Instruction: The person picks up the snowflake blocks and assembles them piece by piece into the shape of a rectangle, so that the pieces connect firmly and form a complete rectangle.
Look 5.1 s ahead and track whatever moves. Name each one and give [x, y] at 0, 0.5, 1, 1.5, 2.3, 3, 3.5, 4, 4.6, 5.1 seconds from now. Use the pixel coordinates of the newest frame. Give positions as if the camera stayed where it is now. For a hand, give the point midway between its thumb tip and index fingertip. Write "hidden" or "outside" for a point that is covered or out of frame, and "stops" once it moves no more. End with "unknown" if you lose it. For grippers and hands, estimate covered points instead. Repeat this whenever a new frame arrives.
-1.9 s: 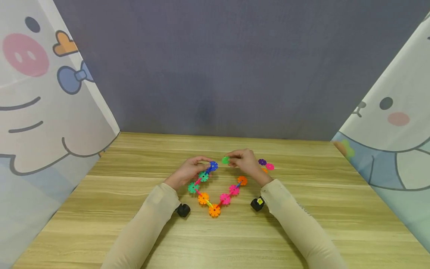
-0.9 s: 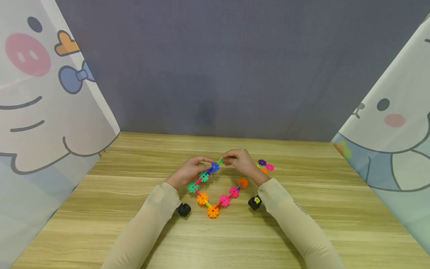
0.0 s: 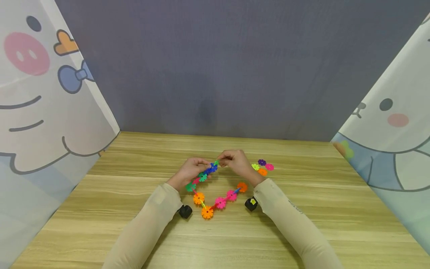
yellow snowflake block: [255, 167] [255, 167] [255, 167] [255, 167] [254, 166] [253, 168] [251, 166] [240, 165] [228, 163] [222, 162]
right hand: [217, 162] [217, 164] [227, 159] [247, 160] [256, 167] [254, 172] [251, 168] [241, 164] [229, 162] [222, 161]

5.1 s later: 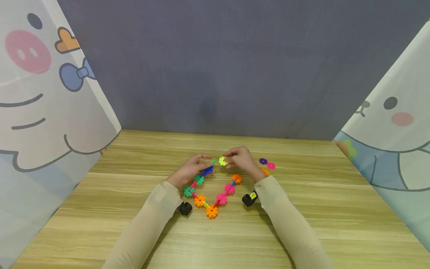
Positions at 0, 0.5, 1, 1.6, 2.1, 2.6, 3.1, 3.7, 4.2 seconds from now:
multicolored snowflake block assembly: [200, 201] [200, 201] [200, 201] [197, 202] [197, 202] [203, 205] [207, 206] [209, 205] [211, 206]
green snowflake block: [214, 162] [214, 162] [214, 165] hidden hidden [211, 166] [208, 165] stops
yellow snowflake block: [223, 161] [219, 159] [218, 160] [216, 161] [216, 162] [214, 160] [210, 159] stops
right hand: [223, 159] [220, 157] [217, 157] [216, 159] [215, 159] [227, 157] [251, 160] [264, 171] [266, 174]

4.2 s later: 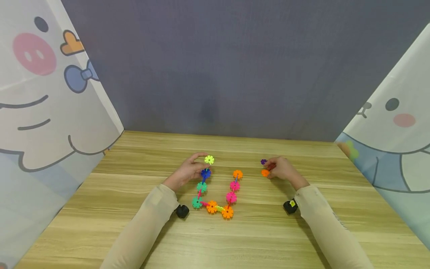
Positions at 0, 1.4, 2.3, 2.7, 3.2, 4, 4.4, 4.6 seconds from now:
multicolored snowflake block assembly: [212, 207] [215, 209] [227, 206] [230, 207] [230, 207] [229, 208] stops
orange snowflake block: [265, 173] [258, 171] [240, 164] [232, 164] [225, 164] stops
left hand: [206, 161] [207, 162] [210, 164] [213, 165] stops
right hand: [267, 175] [262, 172] [243, 166] [234, 166] [227, 167] stops

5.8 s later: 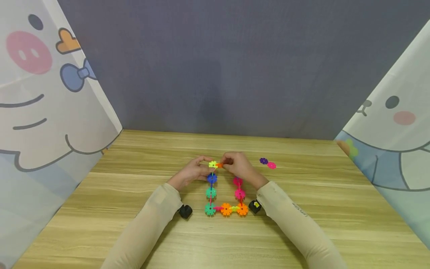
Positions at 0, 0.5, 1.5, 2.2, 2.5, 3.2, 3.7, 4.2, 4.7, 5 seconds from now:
purple snowflake block: [263, 161] [263, 161] [263, 161] [263, 161] [263, 160] [264, 160] [261, 162] [251, 163] [243, 163] [237, 163]
right hand: [220, 168] [229, 162] [259, 155] [267, 157] [266, 161] [266, 164] [264, 162] [252, 162] [246, 161] [240, 162]

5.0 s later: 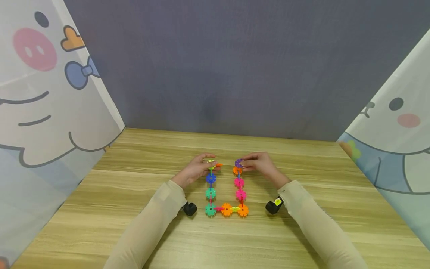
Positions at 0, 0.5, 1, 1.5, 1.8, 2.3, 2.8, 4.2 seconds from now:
purple snowflake block: [239, 163] [231, 164] [228, 164] stops
right hand: [242, 162] [234, 164] [232, 164] [230, 165] [230, 165] [229, 166] [227, 167] [252, 158]

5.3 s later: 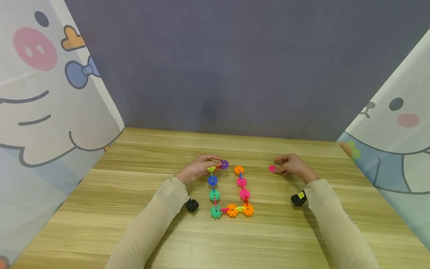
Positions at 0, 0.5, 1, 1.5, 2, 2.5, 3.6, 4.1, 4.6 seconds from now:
pink snowflake block: [272, 168] [272, 168] [270, 169] [256, 165] [241, 164] [236, 164] stops
right hand: [276, 168] [276, 172] [274, 171] [259, 166] [245, 166] [238, 166] [235, 167] stops

